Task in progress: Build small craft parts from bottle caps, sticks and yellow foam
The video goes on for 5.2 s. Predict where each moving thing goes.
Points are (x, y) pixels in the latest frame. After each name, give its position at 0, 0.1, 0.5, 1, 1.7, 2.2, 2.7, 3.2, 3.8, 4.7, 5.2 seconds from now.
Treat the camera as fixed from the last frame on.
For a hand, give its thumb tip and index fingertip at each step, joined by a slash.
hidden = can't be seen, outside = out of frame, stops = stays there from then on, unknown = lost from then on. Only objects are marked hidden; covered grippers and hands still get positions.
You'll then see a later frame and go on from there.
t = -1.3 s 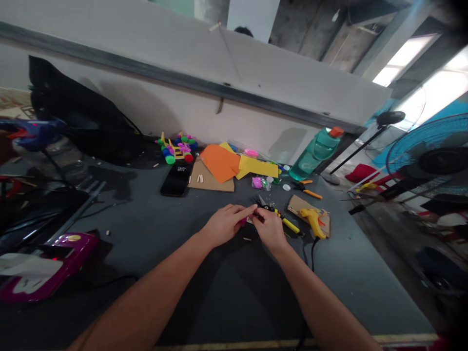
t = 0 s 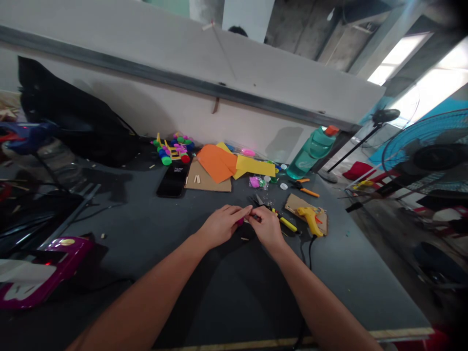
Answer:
yellow hot glue gun: (310, 217) (310, 217) (310, 217) (310, 217) (310, 217) (313, 214) (326, 212) (273, 231) stops
left hand: (237, 222)/(253, 207) (238, 222)/(253, 208) (239, 221)/(253, 208) (238, 222)/(250, 204) (243, 213)/(246, 211) (241, 210)/(243, 210) (241, 214)/(244, 214) stops
right hand: (249, 215)/(247, 217) (249, 215)/(247, 217) (248, 216)/(246, 218) (249, 215)/(248, 217) (245, 218)/(241, 216) (306, 218)/(324, 221) (319, 217)/(307, 218) (271, 226)/(262, 240) (268, 227)/(262, 243) stops

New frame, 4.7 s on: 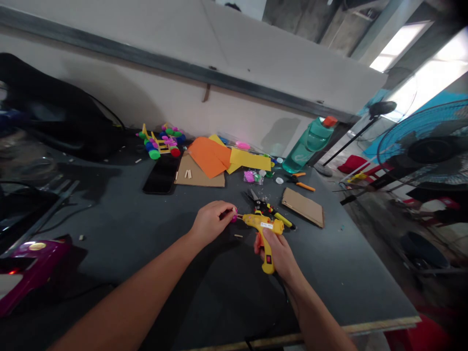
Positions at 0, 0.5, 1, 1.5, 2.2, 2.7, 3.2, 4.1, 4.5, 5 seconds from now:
yellow hot glue gun: (266, 232) (265, 230) (267, 232) (265, 231) (266, 232) (267, 233) (271, 230) (344, 197) (310, 208) (307, 214)
right hand: (261, 227)/(257, 244) (261, 226)/(256, 243) (262, 228)/(257, 244) (262, 226)/(255, 241) (262, 228)/(257, 244) (262, 229)/(256, 244) (270, 225)/(263, 240) (330, 203)/(341, 203) (304, 207)/(312, 200) (235, 211)/(230, 208)

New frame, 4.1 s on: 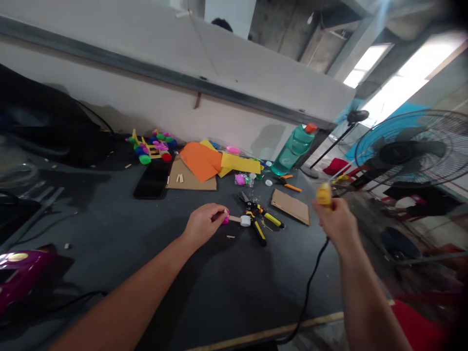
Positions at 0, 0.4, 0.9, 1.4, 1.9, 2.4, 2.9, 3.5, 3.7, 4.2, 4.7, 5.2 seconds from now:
yellow hot glue gun: (325, 196) (297, 207) (294, 212) stops
left hand: (226, 213)/(229, 214) (224, 210)/(227, 209) (225, 213)/(226, 215) (229, 211)/(231, 212) (228, 220)/(229, 204) (226, 222)/(230, 213) stops
right hand: (313, 202)/(322, 202) (291, 207)/(299, 200) (226, 212)/(222, 209) (237, 205)/(235, 204) (237, 208)/(235, 207) (233, 213)/(231, 212) stops

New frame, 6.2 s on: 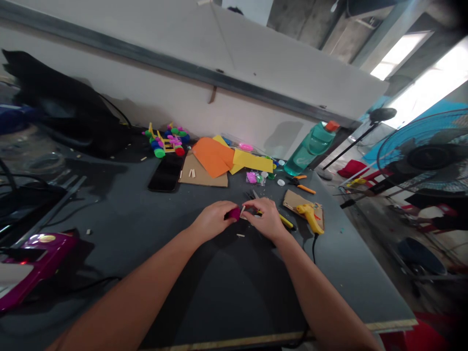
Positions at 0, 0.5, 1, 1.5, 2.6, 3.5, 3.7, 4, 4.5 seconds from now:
short wooden stick piece: (242, 211) (243, 210) hidden hidden (234, 204) hidden hidden hidden hidden
left hand: (237, 219)/(240, 211) (237, 219)/(240, 212) (236, 219)/(241, 211) (237, 219)/(241, 212) (230, 213)/(234, 202) (235, 219)/(237, 212) stops

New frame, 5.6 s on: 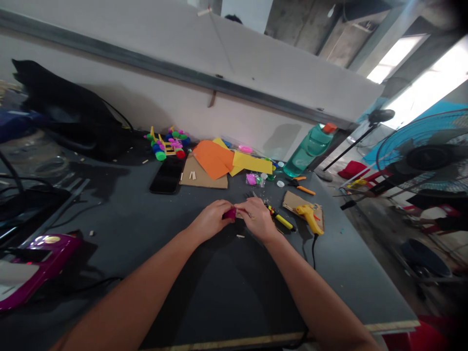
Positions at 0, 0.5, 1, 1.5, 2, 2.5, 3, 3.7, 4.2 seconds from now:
magenta and white bottle caps joined by a stick: (236, 214) (239, 215) (236, 215) (236, 215) (235, 214) (230, 202) (234, 206) (237, 207) (238, 209)
short wooden stick piece: hidden (237, 208) hidden hidden hidden (229, 198) (232, 200) (237, 203) (238, 204)
left hand: (234, 220)/(235, 214) (234, 220)/(237, 212) (235, 220)/(237, 212) (235, 220)/(237, 212) (235, 220)/(237, 212) (228, 212)/(227, 199) (236, 219)/(233, 203) (230, 216)/(236, 212) (232, 214)/(235, 208)
right hand: (239, 209)/(233, 208) (241, 211)/(237, 202) (236, 210)/(236, 206) (238, 208)/(238, 209) (237, 209)/(237, 209) (248, 209)/(250, 193) (247, 209)/(241, 200) (242, 217)/(243, 207) (240, 207)/(238, 202)

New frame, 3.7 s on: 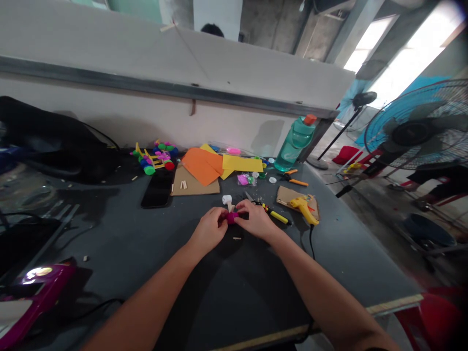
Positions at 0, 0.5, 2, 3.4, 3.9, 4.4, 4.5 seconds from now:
left hand: (224, 220)/(230, 215) (226, 218)/(228, 212) (231, 222)/(232, 215) (229, 208)/(230, 205) (227, 207)/(231, 206) (227, 210)/(233, 210) (226, 211)/(233, 211)
right hand: (236, 219)/(236, 209) (232, 210)/(229, 205) stops

